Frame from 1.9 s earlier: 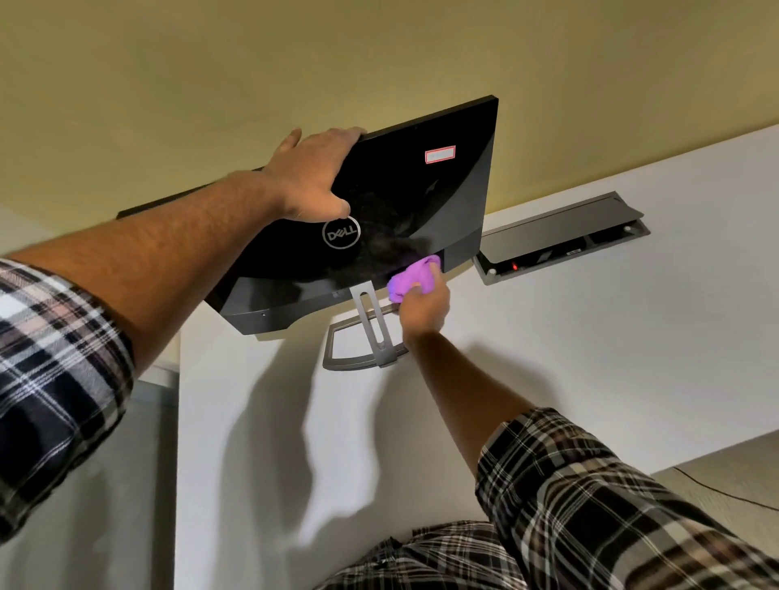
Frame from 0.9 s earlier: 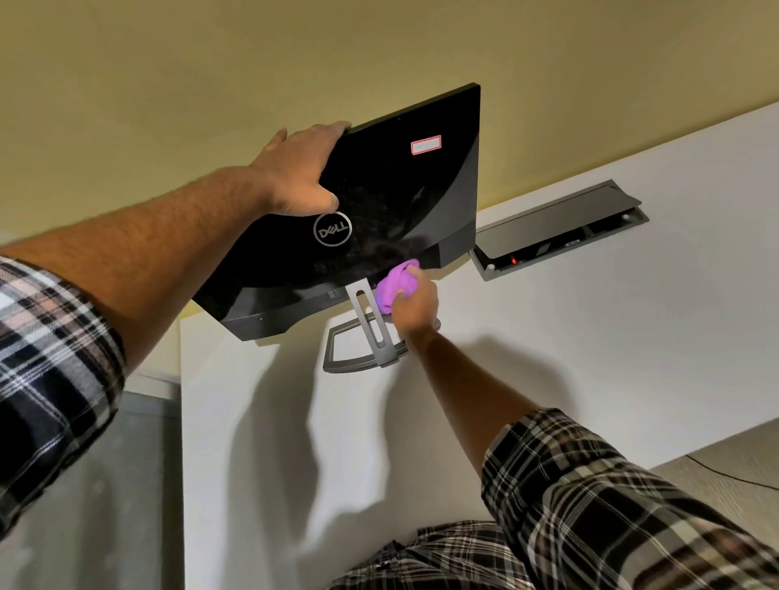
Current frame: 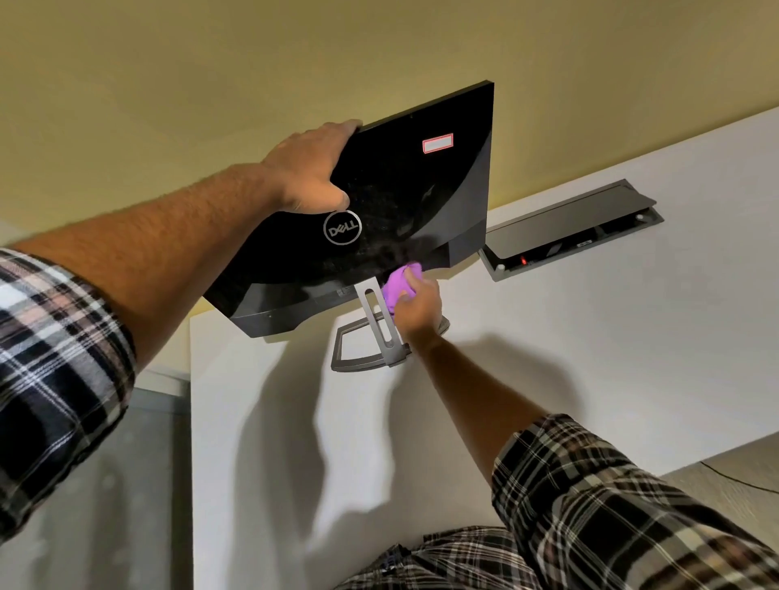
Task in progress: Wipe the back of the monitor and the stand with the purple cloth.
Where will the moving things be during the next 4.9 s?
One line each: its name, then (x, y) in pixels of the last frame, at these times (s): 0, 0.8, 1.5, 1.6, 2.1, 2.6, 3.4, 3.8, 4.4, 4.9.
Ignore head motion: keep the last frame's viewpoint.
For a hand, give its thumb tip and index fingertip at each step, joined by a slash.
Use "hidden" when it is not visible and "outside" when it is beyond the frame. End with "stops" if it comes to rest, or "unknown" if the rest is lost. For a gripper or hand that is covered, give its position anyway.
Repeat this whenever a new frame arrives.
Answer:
purple cloth: (400, 286) (398, 292) (414, 300) (405, 301) (470, 247) (460, 240) (441, 262) (415, 270) (375, 285) (350, 299)
left hand: (343, 203)/(356, 123) (345, 204)/(355, 121) (344, 204)/(357, 123) (340, 206)/(357, 122) (310, 222)/(297, 136) (291, 230)/(301, 147) (295, 236)/(309, 159) (291, 239)/(306, 164) (286, 240)/(303, 162) (285, 244)/(305, 168)
right hand: (404, 293)/(409, 274) (398, 297)/(394, 281) (398, 295)/(412, 283) (412, 306)/(404, 288) (470, 254)/(492, 242) (459, 254)/(479, 223) (438, 269)/(447, 246) (422, 277)/(418, 257) (377, 300)/(380, 272) (360, 311)/(349, 289)

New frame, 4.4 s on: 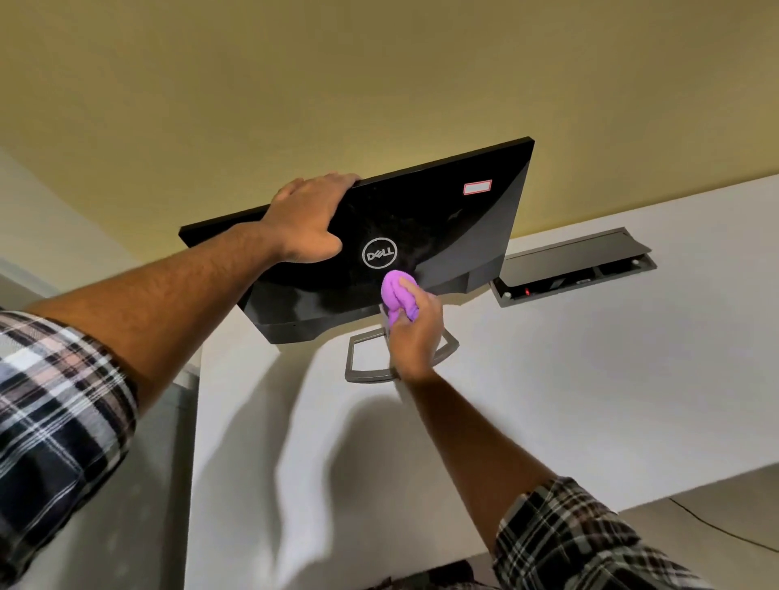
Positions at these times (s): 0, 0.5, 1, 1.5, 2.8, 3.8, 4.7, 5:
purple cloth: (399, 296) (375, 306) (420, 277) (450, 262) (462, 251) (358, 269) (350, 292) (451, 248)
left hand: (331, 244)/(354, 179) (331, 248)/(356, 184) (332, 252)/(354, 186) (331, 244)/(354, 182) (329, 248)/(361, 185) (333, 250)/(354, 181) (324, 252)/(350, 179) (260, 275)/(271, 200)
right hand: (399, 310)/(405, 285) (383, 318)/(375, 297) (425, 292)/(427, 266) (454, 278)/(459, 245) (463, 268)/(481, 240) (366, 289)/(356, 258) (361, 304)/(348, 274) (459, 265)/(479, 239)

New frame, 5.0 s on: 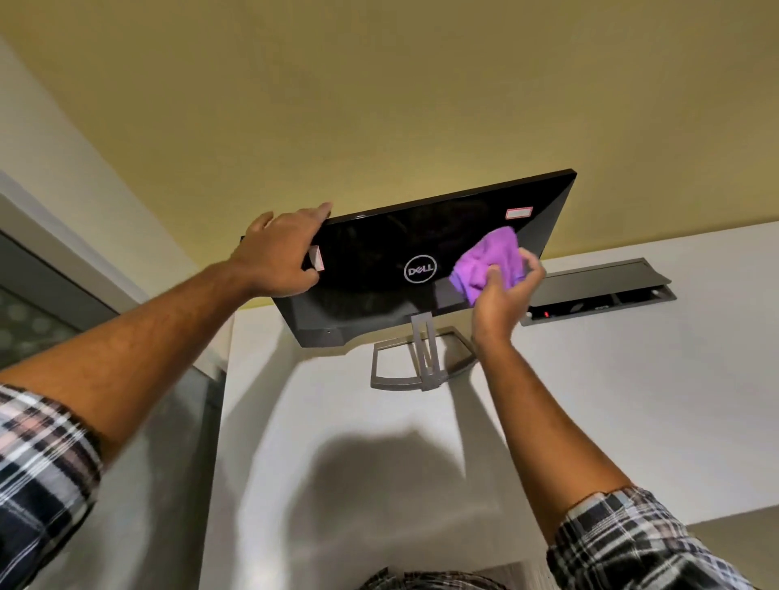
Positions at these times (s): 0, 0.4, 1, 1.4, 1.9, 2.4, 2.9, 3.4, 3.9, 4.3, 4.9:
purple cloth: (488, 262) (468, 240) (372, 253) (366, 254) (550, 202) (368, 230) (498, 208) (453, 224) (436, 232) (390, 239) (351, 314)
left hand: (313, 273)/(328, 206) (314, 275)/(332, 222) (309, 269)/(329, 215) (308, 270)/(327, 216) (305, 271)/(330, 220) (303, 271)/(327, 217) (303, 274)/(332, 219) (299, 274)/(330, 221) (300, 267)/(327, 215) (309, 264)/(329, 211) (317, 218)/(326, 204)
right hand: (494, 277)/(516, 255) (457, 262)/(482, 226) (385, 280)/(365, 243) (381, 284)/(361, 245) (556, 230)/(560, 179) (386, 254)/(365, 213) (508, 230)/(513, 181) (450, 259)/(454, 208) (439, 263)/(440, 219) (394, 265)/(391, 223) (357, 335)/(348, 300)

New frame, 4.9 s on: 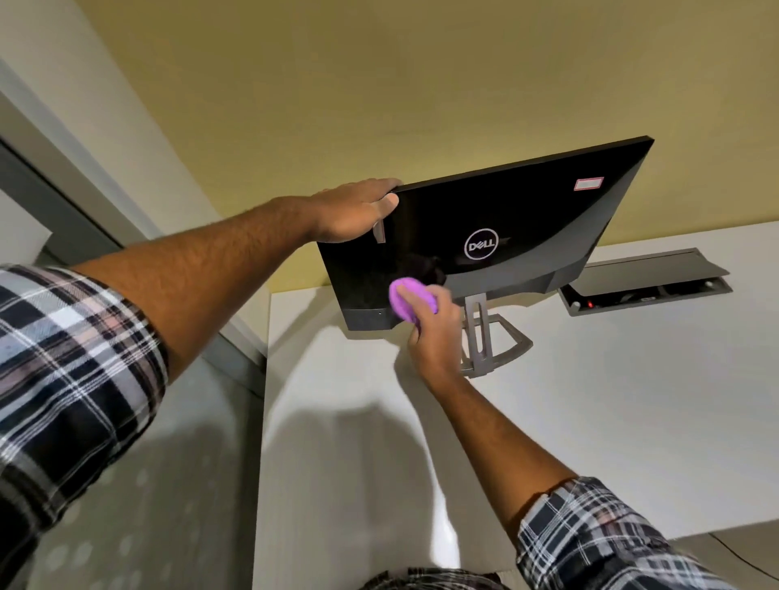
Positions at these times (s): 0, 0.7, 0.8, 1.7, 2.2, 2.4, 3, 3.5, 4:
purple cloth: (411, 299) (460, 290) (436, 292) (459, 234) (404, 222) (369, 239) (372, 225) (370, 253) (343, 265)
left hand: (391, 195)/(394, 181) (390, 196)/(395, 182) (389, 197)/(393, 180) (353, 166)/(380, 195) (348, 169)/(376, 195) (344, 158)/(377, 199) (343, 157)/(376, 201) (347, 160)/(373, 200) (342, 145)/(369, 193)
right hand: (416, 322)/(408, 284) (469, 301)/(476, 284) (444, 289)/(449, 288) (445, 248)/(476, 215) (407, 254)/(415, 197) (381, 269)/(368, 218) (381, 263)/(365, 206) (385, 289)/(359, 245) (357, 292)/(329, 264)

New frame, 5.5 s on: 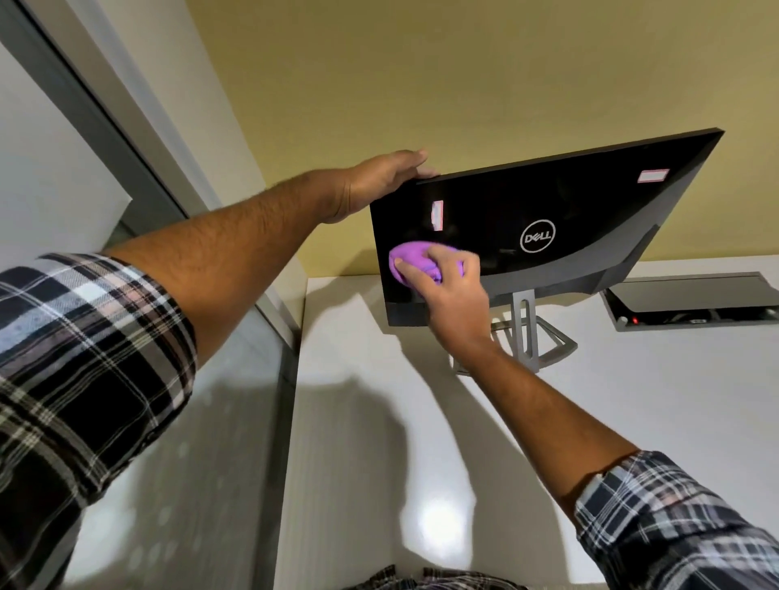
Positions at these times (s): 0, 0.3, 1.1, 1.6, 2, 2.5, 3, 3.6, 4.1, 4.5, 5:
purple cloth: (421, 263) (417, 303) (429, 247) (431, 264) (432, 271) (469, 285) (453, 295) (399, 315) (406, 330) (410, 324) (416, 316)
left hand: (422, 158)/(437, 184) (425, 158)/(437, 179) (424, 161)/(438, 186) (425, 166)/(439, 185) (422, 171)/(439, 190) (420, 172)/(439, 184) (433, 176)/(431, 183) (421, 173)/(437, 184) (422, 172)/(440, 186) (431, 175)/(433, 190) (421, 172)/(440, 188)
right hand: (433, 289)/(409, 260) (430, 328)/(405, 301) (443, 286)/(423, 236) (428, 282)/(419, 256) (447, 306)/(425, 261) (464, 305)/(482, 272) (451, 315)/(466, 281) (408, 344)/(390, 310) (410, 352)/(396, 323) unknown

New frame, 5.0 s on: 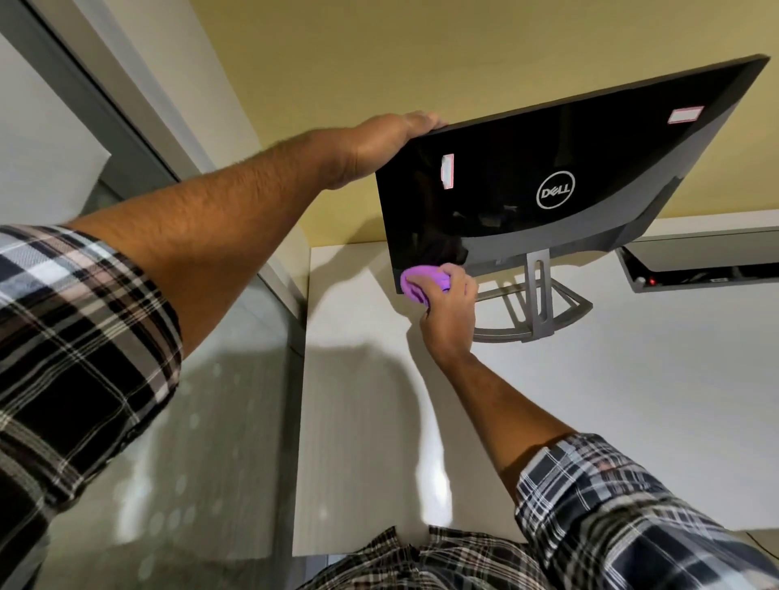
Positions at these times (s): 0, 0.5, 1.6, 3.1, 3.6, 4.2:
purple cloth: (425, 282) (405, 269) (489, 286) (491, 275) (473, 278) (440, 313)
right hand: (430, 306)/(415, 276) (419, 302)/(398, 263) (486, 294)/(491, 274) (492, 277)/(501, 279) (473, 287)/(480, 275) (442, 314)/(443, 304)

